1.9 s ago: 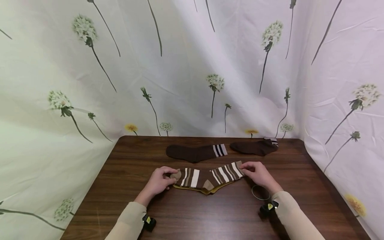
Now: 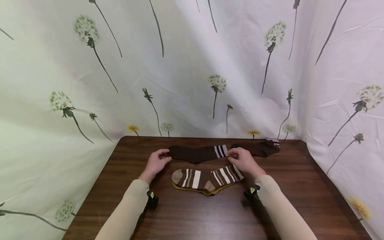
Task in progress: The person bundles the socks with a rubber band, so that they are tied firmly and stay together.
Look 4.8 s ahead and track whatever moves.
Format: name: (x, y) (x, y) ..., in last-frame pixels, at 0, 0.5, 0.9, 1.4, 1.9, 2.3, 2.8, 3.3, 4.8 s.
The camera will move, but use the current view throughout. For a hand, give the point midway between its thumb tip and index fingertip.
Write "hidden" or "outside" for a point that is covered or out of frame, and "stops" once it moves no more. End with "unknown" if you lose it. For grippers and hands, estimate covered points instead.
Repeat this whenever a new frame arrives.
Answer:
dark brown sock with striped cuff: (197, 154) (198, 154) (198, 154) (198, 155) (197, 156) (198, 158) (199, 160) (200, 160) (205, 164)
right hand: (220, 156) (216, 154) (216, 153) (215, 154) (215, 154) (217, 154) (220, 153) (222, 150) (229, 150)

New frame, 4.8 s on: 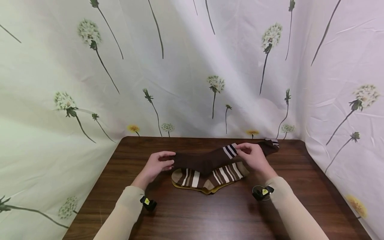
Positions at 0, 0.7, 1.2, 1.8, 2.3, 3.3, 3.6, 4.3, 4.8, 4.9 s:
dark brown sock with striped cuff: (204, 163) (206, 170) (208, 174) (209, 178) (209, 179) (209, 178) stops
left hand: (167, 158) (169, 164) (171, 170) (172, 173) (173, 174) (173, 174) (173, 175) (173, 173) stops
right hand: (228, 149) (232, 156) (235, 160) (235, 165) (236, 167) stops

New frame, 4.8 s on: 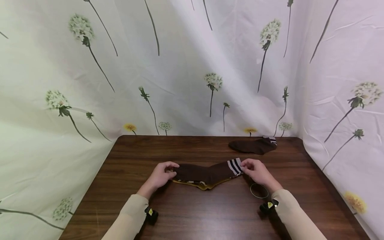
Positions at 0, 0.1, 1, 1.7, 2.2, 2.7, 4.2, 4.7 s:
left hand: (170, 170) (170, 170) (180, 159) (203, 157) (215, 156) (224, 152) stops
right hand: (234, 167) (234, 167) (246, 160) (257, 152) (263, 147) (267, 144) (262, 146) (260, 148)

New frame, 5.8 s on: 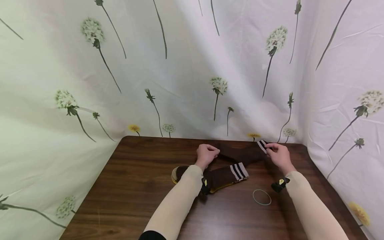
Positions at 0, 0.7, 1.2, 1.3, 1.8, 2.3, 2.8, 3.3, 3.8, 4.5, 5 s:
dark brown sock with striped cuff: (242, 155) (232, 156) (222, 155) (220, 155) (214, 162) (211, 168) (211, 170) (211, 175) stops
left hand: (211, 151) (202, 151) (189, 148) (186, 148) (178, 153) (175, 156) (171, 159) (171, 165) (172, 167) (173, 170) (173, 171)
right hand: (258, 148) (253, 145) (246, 145) (244, 145) (239, 150) (238, 154) (239, 157) (237, 163) (236, 167) (235, 170) (236, 171)

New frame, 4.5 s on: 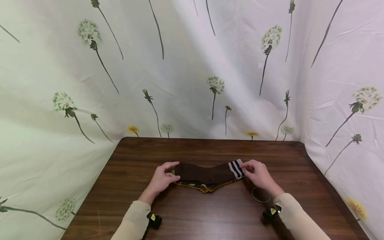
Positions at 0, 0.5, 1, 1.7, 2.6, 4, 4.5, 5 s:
thin light green rubber band: (260, 195) (260, 195) (260, 195) (260, 195) (260, 195) (259, 195) (257, 194) (256, 186)
left hand: (172, 170) (172, 171) (173, 170) (173, 165) (210, 163) (220, 170) (223, 170) (224, 169)
right hand: (234, 169) (235, 170) (236, 171) (239, 172) (245, 186) (244, 189) (244, 187) (244, 175)

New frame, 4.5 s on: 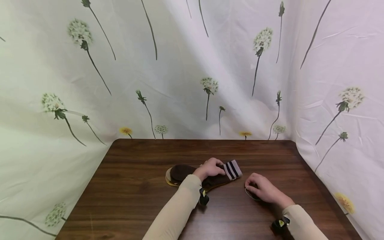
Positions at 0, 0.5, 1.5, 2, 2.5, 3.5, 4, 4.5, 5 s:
thin light green rubber band: (251, 193) (250, 185) (242, 174) (247, 168) (246, 165) (234, 163) (227, 163) (221, 167) (220, 170)
right hand: (238, 186) (238, 174) (236, 171) (236, 167) (237, 165) (225, 159) (218, 162) (213, 167) (212, 171)

